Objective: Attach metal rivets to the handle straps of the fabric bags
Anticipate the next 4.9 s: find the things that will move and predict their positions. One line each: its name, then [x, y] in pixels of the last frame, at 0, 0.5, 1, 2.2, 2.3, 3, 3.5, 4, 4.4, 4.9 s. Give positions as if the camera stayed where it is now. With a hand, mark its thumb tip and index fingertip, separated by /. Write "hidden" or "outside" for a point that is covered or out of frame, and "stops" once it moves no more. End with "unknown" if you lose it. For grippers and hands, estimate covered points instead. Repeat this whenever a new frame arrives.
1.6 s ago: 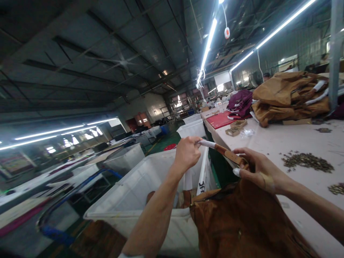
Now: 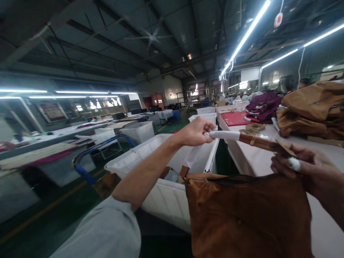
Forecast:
brown fabric bag with white-wrapped handle: [247, 215] [251, 224] [235, 217] [236, 216] [240, 215] [240, 195] [236, 197] [234, 197] stops
left hand: [213, 144]/[219, 135] [196, 164]/[192, 159] [206, 142]/[205, 131] [246, 173]/[246, 176] [253, 178]/[253, 180] [274, 196]/[275, 197] [266, 196]/[267, 197] [264, 196]/[265, 197] [265, 199]/[266, 200] [265, 203]/[267, 202]
right hand: [284, 160]/[275, 154] [279, 163]/[277, 153] [277, 158]/[273, 151] [264, 175]/[260, 180] [271, 181]/[266, 184] [301, 177]/[298, 175] [302, 177]/[296, 174] [294, 176]/[292, 176] [303, 183]/[297, 182] [291, 176]/[298, 181]

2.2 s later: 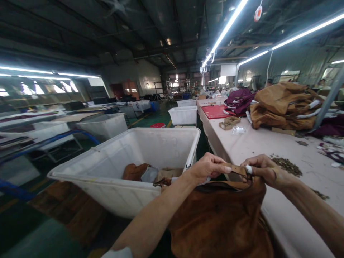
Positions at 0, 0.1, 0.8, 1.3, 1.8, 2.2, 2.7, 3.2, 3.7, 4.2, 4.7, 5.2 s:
brown fabric bag with white-wrapped handle: [218, 219] [221, 216] [220, 192] [216, 194] [214, 195] [213, 198] [214, 197] [224, 189] [217, 203] [217, 206] [214, 211] [216, 215]
small metal rivet: hidden hidden hidden hidden hidden hidden hidden hidden hidden [241, 175] [230, 181] [237, 187]
left hand: [227, 171]/[227, 172] [234, 174]/[233, 176] [251, 189]/[251, 188] [243, 189]/[244, 189] [242, 189]/[242, 190] [242, 192]/[243, 193] [243, 196]/[244, 194] [240, 195]/[237, 190] [242, 199]/[243, 195] [232, 187]/[231, 183] [233, 189]/[231, 185] [234, 193]/[236, 187]
right hand: [243, 170]/[239, 175] [249, 175]/[244, 177] [268, 165]/[266, 164] [268, 165]/[263, 163] [262, 164]/[261, 165] [268, 170]/[264, 169] [259, 165]/[264, 168] [257, 164]/[260, 164] [262, 169]/[266, 173] [250, 182]/[244, 178] [240, 190]/[232, 187] [243, 192]/[242, 193]

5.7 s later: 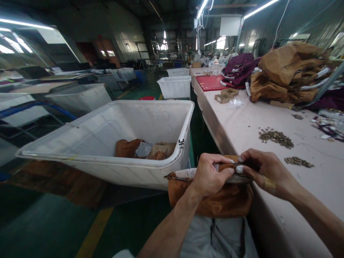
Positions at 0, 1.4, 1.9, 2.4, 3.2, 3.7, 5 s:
brown fabric bag with white-wrapped handle: [212, 192] [216, 179] [202, 184] [198, 187] stops
small metal rivet cap: hidden hidden [276, 145] [245, 168] hidden hidden hidden
left hand: [234, 170]/[236, 166] [260, 169]/[259, 167] [247, 169]/[248, 168] [247, 172]/[247, 171] [247, 178]/[248, 181] [242, 179]/[244, 173] [251, 184]/[243, 172]
right hand: [245, 170]/[243, 165] [313, 154]/[316, 151] [284, 154]/[281, 153] [254, 171]/[248, 172] [257, 172]/[256, 175] [257, 177]/[244, 174] [251, 177]/[248, 180]

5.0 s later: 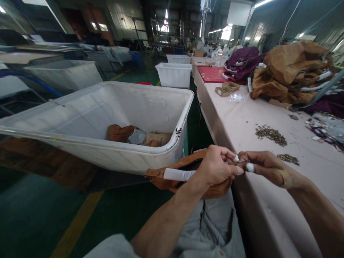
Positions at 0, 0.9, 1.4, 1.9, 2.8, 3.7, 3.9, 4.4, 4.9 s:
brown fabric bag with white-wrapped handle: [191, 174] [201, 178] [218, 191] [260, 209] [237, 193] [223, 182] [219, 178] [218, 178] [221, 184]
left hand: [247, 175]/[239, 164] [220, 169]/[223, 157] [171, 122]/[176, 116] [247, 132]/[253, 135] [236, 149]/[239, 150] [232, 145]/[227, 152] [230, 143]/[224, 151] stops
right hand: [248, 169]/[244, 172] [264, 162]/[257, 160] unknown

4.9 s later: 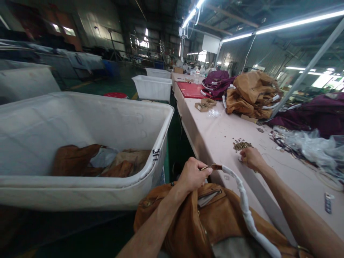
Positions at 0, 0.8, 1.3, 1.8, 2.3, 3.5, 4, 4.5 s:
brown fabric bag with white-wrapped handle: [210, 222] [216, 240] [218, 247] [215, 252] [216, 250] [217, 249] [219, 250] [219, 252]
left hand: [213, 170]/[208, 180] [216, 192]/[219, 191] [219, 195]/[221, 193] [218, 200]/[222, 196] [220, 202]/[225, 198] [220, 198]/[223, 194] stops

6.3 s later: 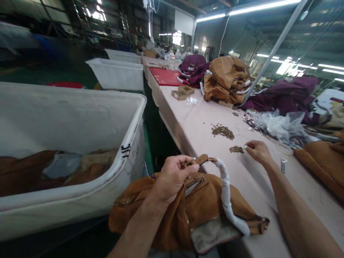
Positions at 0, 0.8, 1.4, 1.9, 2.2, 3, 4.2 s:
brown fabric bag with white-wrapped handle: [191, 208] [189, 221] [187, 245] [190, 252] [195, 251] [193, 253] [202, 257]
small metal rivet cap: hidden [229, 148] [188, 190] hidden hidden hidden hidden
left hand: [204, 167]/[199, 167] [198, 180]/[196, 175] [188, 198]/[189, 196] [191, 207]/[193, 208] [196, 211]/[197, 213] [197, 210]/[198, 209] [203, 214]/[197, 219]
right hand: [244, 147]/[244, 149] [236, 152]/[232, 148] [201, 193]/[195, 199] [199, 203]/[203, 204] [203, 208]/[203, 197] [199, 213]/[201, 195] [202, 214]/[199, 215]

